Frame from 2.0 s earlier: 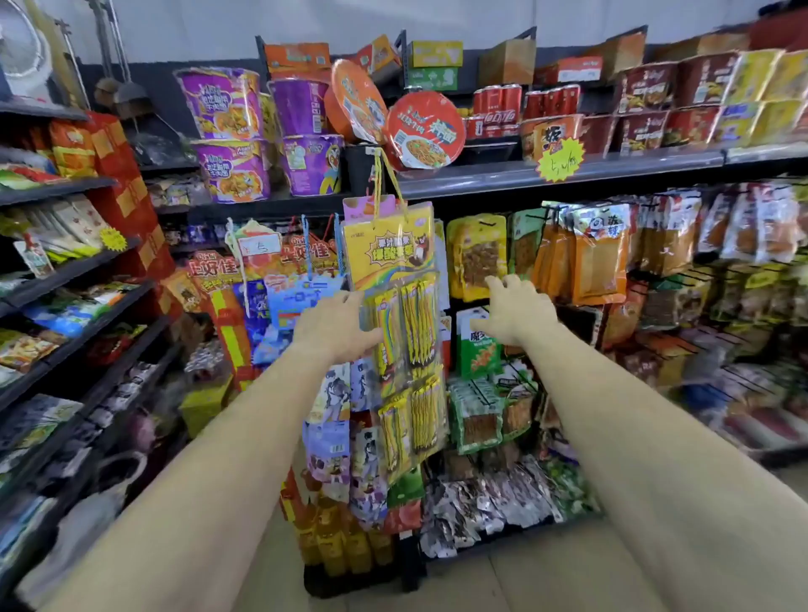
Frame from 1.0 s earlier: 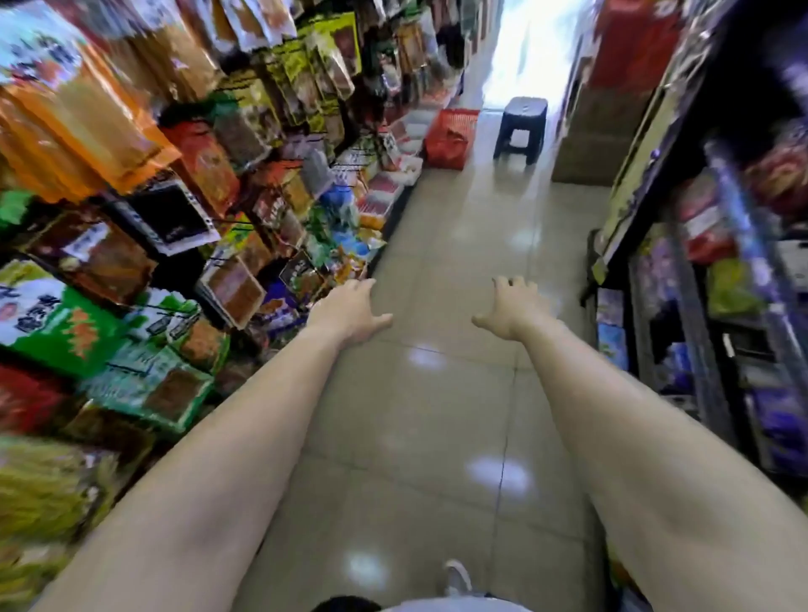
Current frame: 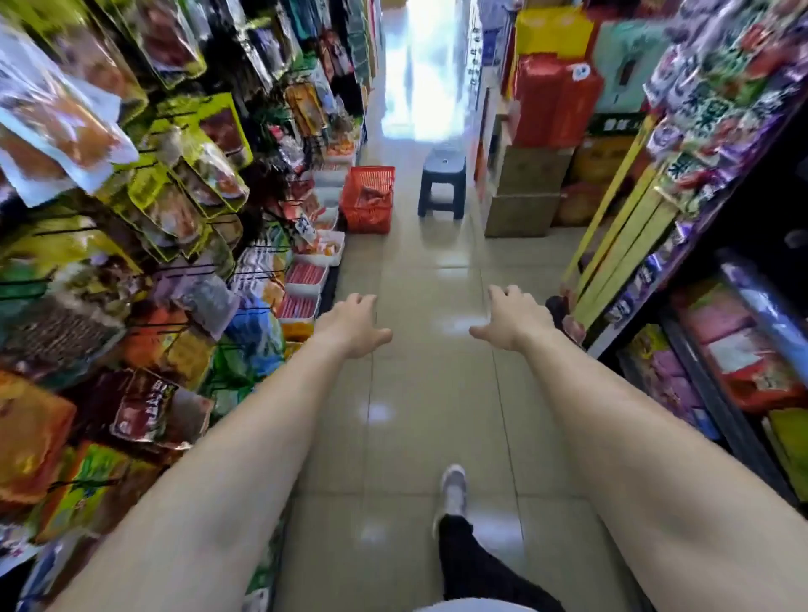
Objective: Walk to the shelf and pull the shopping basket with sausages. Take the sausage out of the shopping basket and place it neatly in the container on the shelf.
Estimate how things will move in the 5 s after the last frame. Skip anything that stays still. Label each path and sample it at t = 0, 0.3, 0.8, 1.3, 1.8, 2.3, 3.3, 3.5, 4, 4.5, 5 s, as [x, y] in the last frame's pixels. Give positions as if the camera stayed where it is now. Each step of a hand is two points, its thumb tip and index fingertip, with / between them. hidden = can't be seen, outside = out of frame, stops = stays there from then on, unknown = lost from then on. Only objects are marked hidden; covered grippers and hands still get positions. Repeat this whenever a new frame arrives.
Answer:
thick red sausage: hidden hidden hidden hidden hidden hidden hidden hidden [378, 167] [371, 193] [372, 193]
left hand: [392, 332]/[371, 299] [399, 240]/[382, 218] [392, 148]/[379, 138] [397, 95]/[389, 92] [400, 61]/[391, 60] [374, 47]/[365, 51] [355, 100]/[348, 109] [367, 146]/[361, 155] [383, 171]/[377, 180] [370, 196]/[366, 204] [370, 196]/[362, 204]
right hand: [470, 326]/[492, 293] [460, 240]/[477, 219] [438, 149]/[450, 135] [435, 94]/[446, 86] [434, 60]/[440, 56] [402, 41]/[405, 36] [362, 97]/[356, 105] [371, 142]/[363, 147] [384, 166]/[374, 168] [380, 195]/[370, 191] [375, 191]/[375, 194]

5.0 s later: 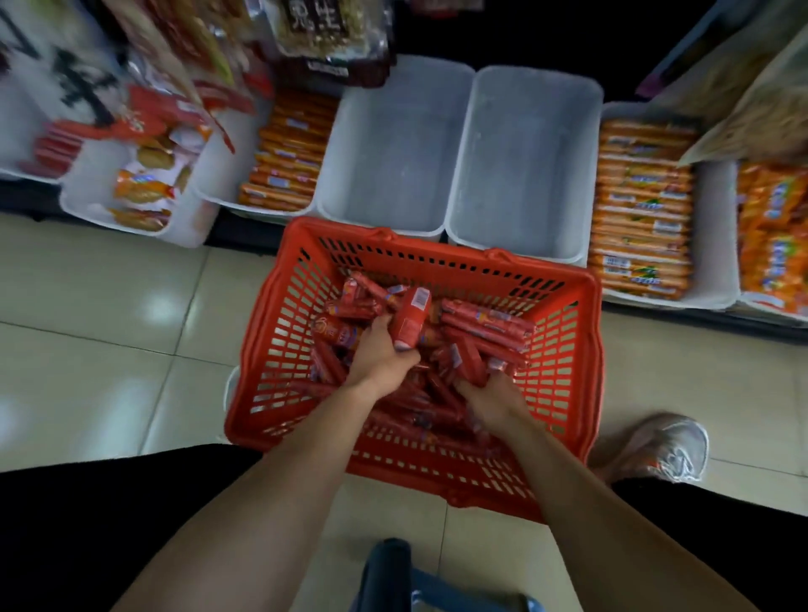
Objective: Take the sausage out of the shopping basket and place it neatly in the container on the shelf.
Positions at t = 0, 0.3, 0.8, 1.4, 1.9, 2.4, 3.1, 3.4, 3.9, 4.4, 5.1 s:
thick red sausage: [409, 322] [353, 287] [359, 158] [358, 169] stops
thick red sausage: [468, 363] [467, 348] [460, 225] [396, 180] stops
thick red sausage: [338, 332] [338, 332] [338, 332] [338, 332] [338, 332] [374, 344] [342, 330] [348, 334] [346, 334] [343, 282] [377, 157]
thick red sausage: hidden hidden hidden hidden hidden hidden hidden [420, 343] [415, 353] [451, 319] [431, 151]
left hand: [418, 352]/[393, 317] [359, 337]/[336, 286] [363, 179]/[344, 143] [309, 214]/[313, 201] [359, 357]/[349, 336] [356, 352]/[353, 324] [340, 355]/[321, 334] [348, 356]/[329, 335] [352, 360]/[335, 338] [353, 322]/[337, 294] [374, 175]/[364, 161]
right hand: [456, 377]/[472, 377] [456, 392]/[473, 357] [453, 268]/[474, 224] [399, 215]/[404, 194] [463, 363]/[459, 352] [439, 399]/[436, 388] [427, 360]/[425, 322] [421, 362]/[432, 335] [412, 367]/[428, 370] [445, 335]/[452, 344] [417, 165]/[443, 162]

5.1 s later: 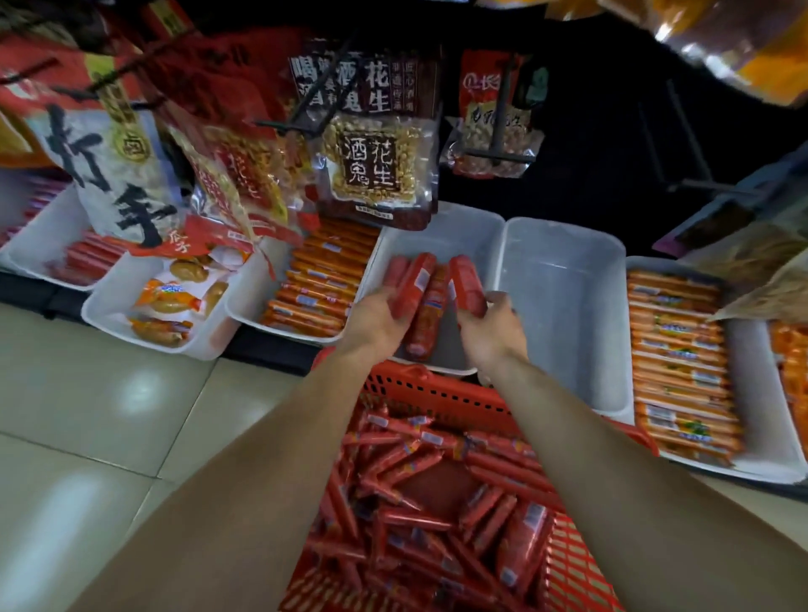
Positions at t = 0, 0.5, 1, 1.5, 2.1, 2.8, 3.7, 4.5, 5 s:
thick red sausage: [466, 290] [468, 315] stops
bunch of thin red sausages: hidden hidden hidden hidden [479, 481] [467, 493] [517, 555] [590, 316] [533, 365]
bunch of thin red sausages: hidden hidden hidden hidden [400, 462] [402, 470] [394, 519] [442, 346] [410, 317]
left hand: [412, 311]/[401, 295] [399, 395]/[400, 373] [405, 510]/[390, 445] [410, 479]/[392, 453] [417, 494]/[381, 477] [413, 501]/[401, 472] [413, 572]/[403, 533] [461, 376]/[455, 349] [432, 340]/[418, 314]
right hand: [457, 308]/[480, 303] [502, 405]/[507, 375] [519, 516]/[533, 463] [482, 530]/[500, 472] [479, 520]/[503, 470] [463, 531]/[481, 489] [495, 566]/[504, 534] [569, 319]/[587, 293] [522, 385]/[510, 356]

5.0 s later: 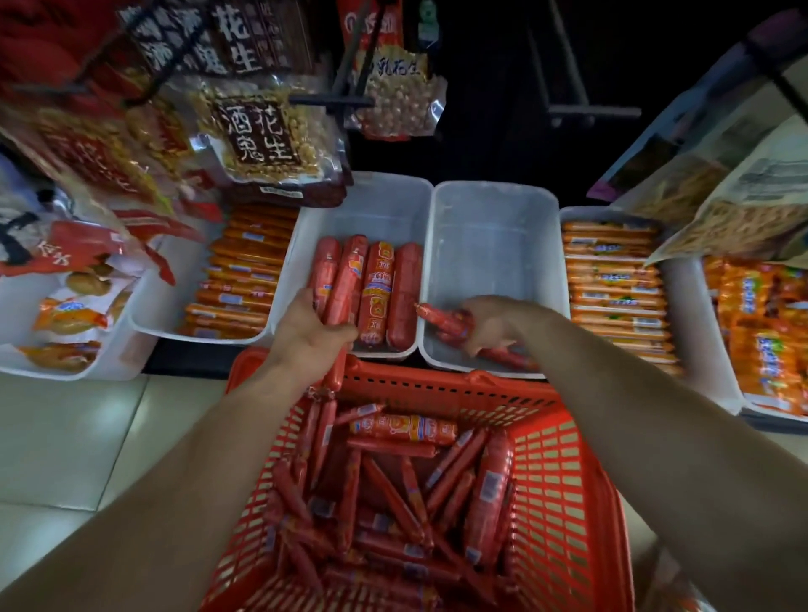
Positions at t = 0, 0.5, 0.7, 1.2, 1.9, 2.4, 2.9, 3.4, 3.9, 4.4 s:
bunch of thin red sausages: [473, 336] [485, 348] stops
bunch of thin red sausages: [338, 303] [342, 307] [372, 304] [503, 293] [498, 319] [487, 317] stops
thick red sausage: [404, 428] [404, 428] [404, 428] [404, 428] [404, 428] [404, 428] [409, 427] [402, 442] [370, 470] [294, 362]
thick red sausage: [487, 497] [487, 497] [487, 497] [487, 497] [487, 497] [487, 497] [488, 481] [478, 477] [458, 493] [422, 404]
left hand: [357, 326]/[341, 300] [364, 323]/[348, 296] [390, 326]/[379, 299] [500, 312]/[510, 281] [491, 325]/[492, 312] [385, 531]/[379, 509] [413, 459]/[404, 422] [398, 480]/[378, 437] [368, 517]/[345, 469] [303, 412]/[284, 374]
right hand: [465, 358]/[453, 329] [478, 342]/[462, 319] [496, 333]/[482, 320] [573, 347]/[576, 336] [574, 349]/[574, 334] [497, 509]/[496, 475] [458, 516]/[512, 488] [455, 520]/[500, 485] [439, 515]/[472, 497] [405, 421]/[438, 395]

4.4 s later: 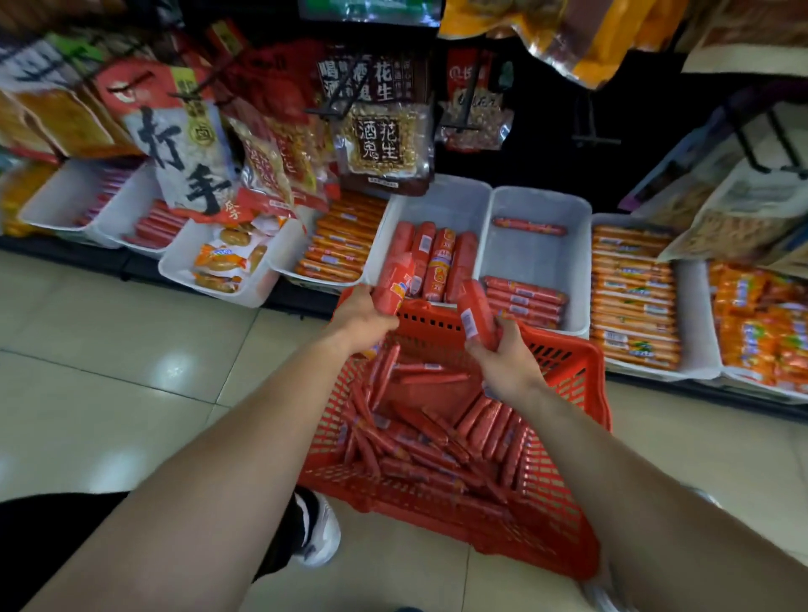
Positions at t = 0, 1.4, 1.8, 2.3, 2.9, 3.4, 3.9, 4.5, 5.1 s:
red shopping basket: [454, 423] [454, 423] [454, 423] [454, 423] [454, 423] [458, 413] [467, 409] [476, 414] [480, 423]
thick red sausage: [391, 290] [403, 258] stops
thick red sausage: [477, 318] [432, 251] stops
thick red sausage: hidden hidden hidden [417, 433] [417, 433] [424, 443] [385, 376] stops
left hand: [395, 321]/[384, 298] [389, 414]/[382, 399] [401, 463]/[392, 423] [396, 401]/[395, 379] [405, 451]/[402, 419] [402, 462]/[401, 422] [399, 395]/[382, 384] [391, 398]/[367, 386] [392, 397]/[372, 389]
right hand: [465, 328]/[486, 323] [491, 409]/[487, 400] [421, 488]/[422, 428] [491, 416]/[487, 381] [445, 463]/[438, 432] [447, 457]/[443, 433] [416, 460]/[412, 446] [403, 476]/[418, 455] [403, 487]/[421, 459]

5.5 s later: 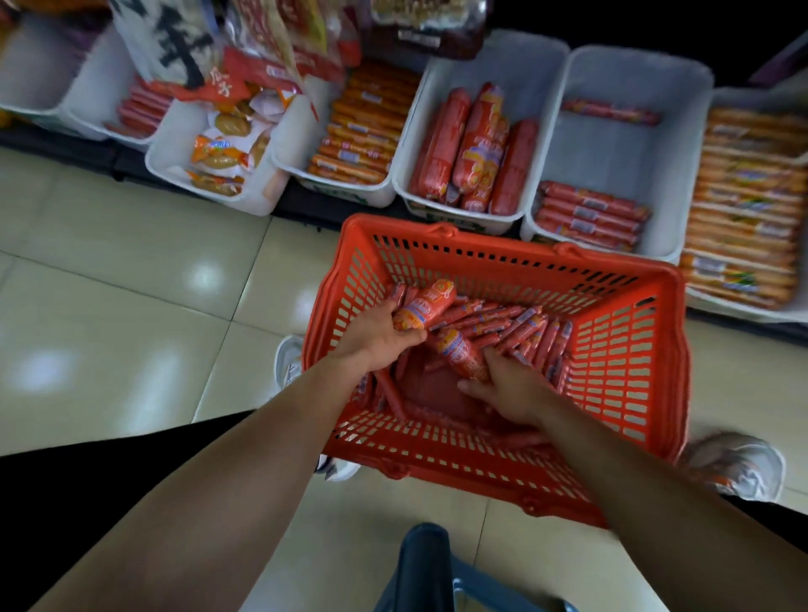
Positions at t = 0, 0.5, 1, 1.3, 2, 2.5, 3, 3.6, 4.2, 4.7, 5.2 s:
thick red sausage: [420, 309] [421, 262] [437, 132] [470, 116] [447, 155] stops
thick red sausage: [463, 357] [523, 229] [504, 149] stops
bunch of thin red sausages: hidden hidden hidden hidden [404, 308] [408, 298] [425, 330] [436, 345] [440, 349] [440, 323] [450, 313]
bunch of thin red sausages: hidden hidden hidden hidden [557, 353] [552, 341] [526, 345] [533, 347] [535, 356] [535, 338] [544, 357]
left hand: [425, 331]/[395, 307] [421, 293]/[401, 261] [441, 158]/[417, 130] [476, 150]/[459, 108] [439, 362]/[415, 313] [444, 349]/[395, 294] [454, 353]/[427, 307] [460, 359]/[435, 324] [460, 371]/[431, 327] [459, 334]/[438, 319] [464, 338]/[452, 309]
right hand: [459, 385]/[479, 361] [521, 270]/[536, 229] [505, 153]/[522, 144] [517, 183]/[521, 163] [546, 360]/[568, 330] [495, 370]/[575, 327] [488, 373]/[541, 334] [514, 353]/[532, 349] [513, 371]/[541, 364] [511, 351]/[532, 335] [520, 371]/[535, 357]

